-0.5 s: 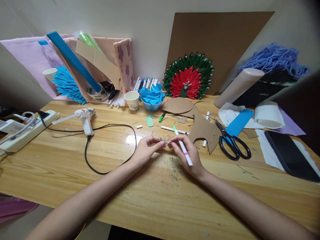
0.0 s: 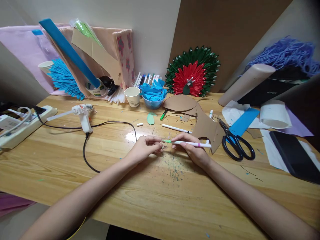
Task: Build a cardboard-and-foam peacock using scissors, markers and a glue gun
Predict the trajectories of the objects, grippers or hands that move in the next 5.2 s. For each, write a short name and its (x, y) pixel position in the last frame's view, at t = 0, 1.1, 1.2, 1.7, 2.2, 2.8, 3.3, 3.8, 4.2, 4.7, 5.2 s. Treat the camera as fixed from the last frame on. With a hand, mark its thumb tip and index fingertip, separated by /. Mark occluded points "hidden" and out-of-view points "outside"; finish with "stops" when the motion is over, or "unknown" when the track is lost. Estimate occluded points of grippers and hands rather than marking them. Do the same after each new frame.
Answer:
white marker with green tip: (187, 143) (186, 141) (187, 141) (187, 141) (187, 141) (186, 143) (187, 142) (189, 139) (191, 141) (194, 140) (190, 153)
thin cardboard strip: (162, 143) (163, 142) (163, 142) (163, 143) (163, 142) (163, 143) (163, 142) (159, 136) (134, 118) (137, 119) (137, 119)
thin cardboard strip: hidden hidden hidden hidden hidden hidden hidden hidden hidden (154, 130) (159, 135)
left hand: (165, 146)/(166, 143) (165, 147)/(168, 146) (165, 147)/(168, 145) (165, 147)/(168, 145) (164, 147)/(168, 145) (164, 148)/(168, 146) (163, 147)/(167, 145) (160, 139)/(162, 136) (135, 119)/(134, 117) (152, 133)/(151, 133) (161, 134)/(157, 135)
right hand: (180, 143)/(173, 141) (179, 140)/(173, 140) (179, 140)/(173, 140) (178, 141)/(173, 140) (179, 140)/(173, 140) (177, 142)/(172, 142) (178, 141)/(172, 140) (181, 135)/(174, 134) (184, 136)/(177, 132) (186, 136)/(180, 135) (181, 147)/(170, 142)

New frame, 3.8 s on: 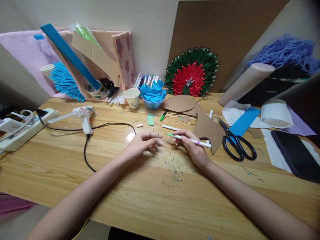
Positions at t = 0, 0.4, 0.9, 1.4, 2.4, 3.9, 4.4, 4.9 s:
white marker with green tip: (189, 140) (190, 141) (193, 141) (190, 154) (180, 153) stops
thin cardboard strip: (158, 137) (133, 120) (136, 121) stops
thin cardboard strip: hidden hidden (154, 131) (159, 136) stops
left hand: (160, 140)/(162, 137) (135, 120)/(134, 118) (151, 134)/(151, 134) (161, 135)/(156, 136) (163, 140)/(162, 137) (159, 138)/(158, 140) stops
right hand: (181, 136)/(174, 135) (183, 136)/(177, 133) (185, 137)/(180, 135) (180, 148)/(170, 143) (173, 151)/(167, 145) (173, 155)/(166, 149) (173, 153)/(166, 146) (173, 152)/(166, 146)

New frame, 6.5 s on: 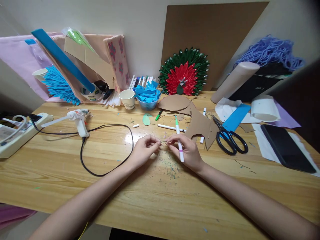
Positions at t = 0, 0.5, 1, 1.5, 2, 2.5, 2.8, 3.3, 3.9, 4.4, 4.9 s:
left hand: (162, 143)/(160, 145) (167, 145)/(165, 142) (163, 141)/(162, 141) (161, 141)/(163, 143) (161, 148)/(164, 157) (162, 145)/(168, 154) (162, 145)/(168, 154) (161, 145)/(167, 154) stops
right hand: (169, 145)/(168, 143) (169, 145)/(170, 143) (170, 146)/(170, 143) (178, 140)/(171, 134) (174, 141)/(169, 141) stops

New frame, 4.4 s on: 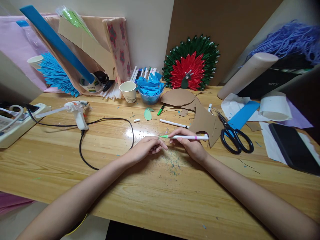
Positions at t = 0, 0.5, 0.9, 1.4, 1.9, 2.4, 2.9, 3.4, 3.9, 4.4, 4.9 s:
white marker with green tip: (185, 137) (185, 138) (189, 135) (181, 143) (185, 141) (184, 141) (191, 136) (187, 138) stops
thin cardboard strip: (159, 137) (160, 138) (160, 137) (164, 144) (167, 140) (167, 140) (162, 136) stops
left hand: (162, 141)/(167, 151) (161, 141)/(167, 150) (161, 141)/(168, 151) (165, 147)/(169, 159) (169, 142)/(166, 141) (169, 142)/(166, 141) (163, 138)/(160, 136) (163, 139)/(165, 136) stops
right hand: (176, 137)/(171, 138) (176, 139)/(170, 139) (179, 133)/(172, 132) (169, 147)/(167, 144) (171, 143)/(172, 140) (170, 143)/(170, 141) (186, 132)/(175, 127) (177, 138)/(172, 139) stops

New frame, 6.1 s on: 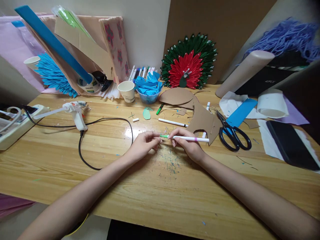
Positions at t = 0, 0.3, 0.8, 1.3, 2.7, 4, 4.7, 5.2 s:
white marker cap: (135, 119) (135, 119) (135, 119) (135, 119) (135, 119) (153, 132) stops
thin cardboard strip: (161, 136) (160, 137) (161, 137) (161, 137) (129, 115) (133, 115) stops
left hand: (163, 138)/(165, 136) (163, 139)/(166, 136) (164, 141)/(167, 136) (164, 141)/(166, 136) (130, 117)/(127, 112) (154, 133)/(156, 134) (158, 131)/(160, 131) (157, 128)/(158, 131)
right hand: (174, 137)/(170, 139) (173, 138)/(170, 140) (173, 139)/(170, 142) (174, 138)/(170, 140) (175, 134)/(170, 135) (173, 134)/(169, 134) (179, 133)/(174, 133) (173, 139)/(168, 136)

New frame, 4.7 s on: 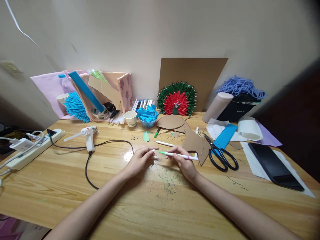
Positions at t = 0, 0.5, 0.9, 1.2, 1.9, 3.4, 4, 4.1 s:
white marker with green tip: (179, 156) (175, 159) (177, 169) (178, 179) (202, 141) hidden hidden hidden
white marker cap: (153, 151) (154, 152) (156, 160) (156, 166) (198, 128) hidden hidden hidden
green teardrop cardboard piece: (146, 137) (146, 137) (146, 137) (146, 137) (146, 136) (71, 156) (75, 160) (75, 159)
white hot glue gun: (89, 135) (89, 135) (89, 135) (89, 135) (89, 135) (89, 135) (99, 136) (99, 140)
left hand: (156, 151)/(158, 151) (154, 149)/(156, 151) (157, 160)/(155, 165) (157, 165)/(156, 172) (149, 139)/(144, 140) (70, 157)/(73, 159) (73, 160)/(75, 163) (73, 160)/(75, 163)
right hand: (172, 153)/(169, 153) (168, 158)/(164, 156) (168, 167)/(164, 166) (167, 175)/(162, 173) (204, 138)/(198, 138) (88, 149)/(97, 143) (96, 144)/(97, 148) (96, 150)/(97, 154)

